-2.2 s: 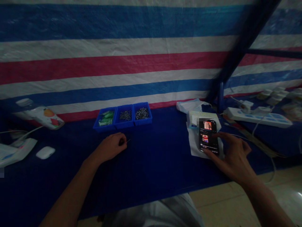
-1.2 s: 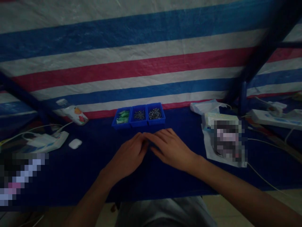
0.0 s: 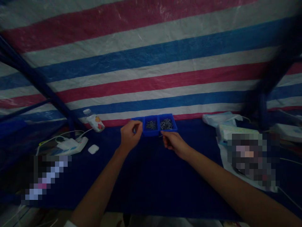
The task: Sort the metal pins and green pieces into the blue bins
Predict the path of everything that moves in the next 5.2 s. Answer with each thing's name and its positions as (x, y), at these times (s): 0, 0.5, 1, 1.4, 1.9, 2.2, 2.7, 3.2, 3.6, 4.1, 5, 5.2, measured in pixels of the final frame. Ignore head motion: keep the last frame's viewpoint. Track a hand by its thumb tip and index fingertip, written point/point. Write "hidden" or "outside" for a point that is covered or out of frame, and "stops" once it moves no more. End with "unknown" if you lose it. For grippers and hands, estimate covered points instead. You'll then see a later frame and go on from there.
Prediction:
blue plastic bin: (137, 122) (137, 122) (138, 126) (140, 125) stops
left hand: (141, 126)/(142, 127) (151, 136)/(148, 127) (138, 127)/(130, 124) (148, 136)/(144, 127) (149, 137)/(150, 135) (149, 138)/(151, 136) (149, 139)/(151, 137) (154, 140)/(154, 137) (154, 140)/(155, 139) stops
right hand: (161, 131)/(162, 138) (155, 146)/(155, 149) (176, 125)/(179, 121) (172, 127)/(174, 123) (165, 135)/(165, 127) (159, 144)/(156, 137) (159, 144)/(156, 136) (160, 144)/(156, 138) stops

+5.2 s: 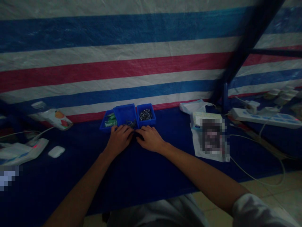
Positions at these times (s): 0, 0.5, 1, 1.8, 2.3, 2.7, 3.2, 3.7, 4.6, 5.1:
left hand: (132, 133)/(133, 132) (132, 134)/(134, 132) (132, 134)/(133, 132) (131, 132)/(131, 133) (118, 125)/(115, 117) (119, 126)/(117, 122) (120, 127)/(117, 124) (120, 129)/(116, 127) (119, 131)/(116, 130) (120, 131)/(115, 130)
right hand: (137, 137)/(135, 132) (138, 138)/(136, 132) (138, 138)/(136, 133) (138, 138)/(137, 133) (139, 135)/(139, 129) (141, 130)/(138, 123) (142, 129)/(139, 125) (142, 130)/(139, 127) stops

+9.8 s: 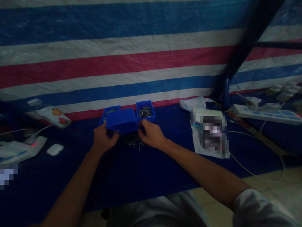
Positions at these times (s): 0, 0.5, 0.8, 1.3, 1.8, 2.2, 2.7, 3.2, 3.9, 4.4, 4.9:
blue plastic bin: (122, 120) (122, 120) (120, 119) (125, 112) (125, 110) (120, 106) (124, 106) (127, 110) (128, 114) stops
left hand: (117, 130)/(113, 132) (117, 130)/(113, 131) (117, 129)/(112, 128) (123, 129)/(114, 113) (125, 127)/(121, 121) (119, 120)/(115, 118) (122, 116)/(118, 115) (125, 118)/(122, 117) (125, 122)/(123, 121) (128, 123)/(123, 114) (99, 114)/(98, 117)
right hand: (140, 130)/(138, 127) (140, 130)/(139, 127) (139, 129)/(138, 125) (140, 121)/(137, 115) (136, 125)/(135, 112) (139, 124)/(138, 114) (144, 123)/(140, 117) (146, 121)/(142, 118) (146, 121)/(143, 118) (143, 119)/(144, 115) (151, 112)/(153, 114)

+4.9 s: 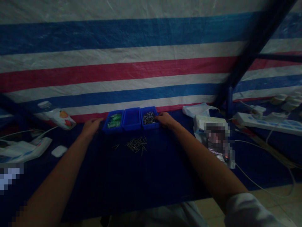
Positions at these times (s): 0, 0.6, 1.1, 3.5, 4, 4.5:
blue plastic bin: (114, 121) (108, 124) hidden (100, 134) stops
blue plastic bin: (150, 118) (154, 119) (159, 122) (162, 120) stops
right hand: (155, 117)/(156, 119) (157, 118)/(157, 118) (160, 123)/(165, 124) (160, 127)/(177, 113) (159, 128)/(177, 112) (158, 129)/(176, 112)

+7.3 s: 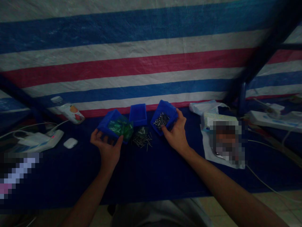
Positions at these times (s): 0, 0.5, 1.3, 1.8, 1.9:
right hand: (163, 125)/(176, 109) (163, 127)/(173, 109) (160, 126)/(167, 112) (159, 127)/(164, 114) (159, 127)/(163, 114)

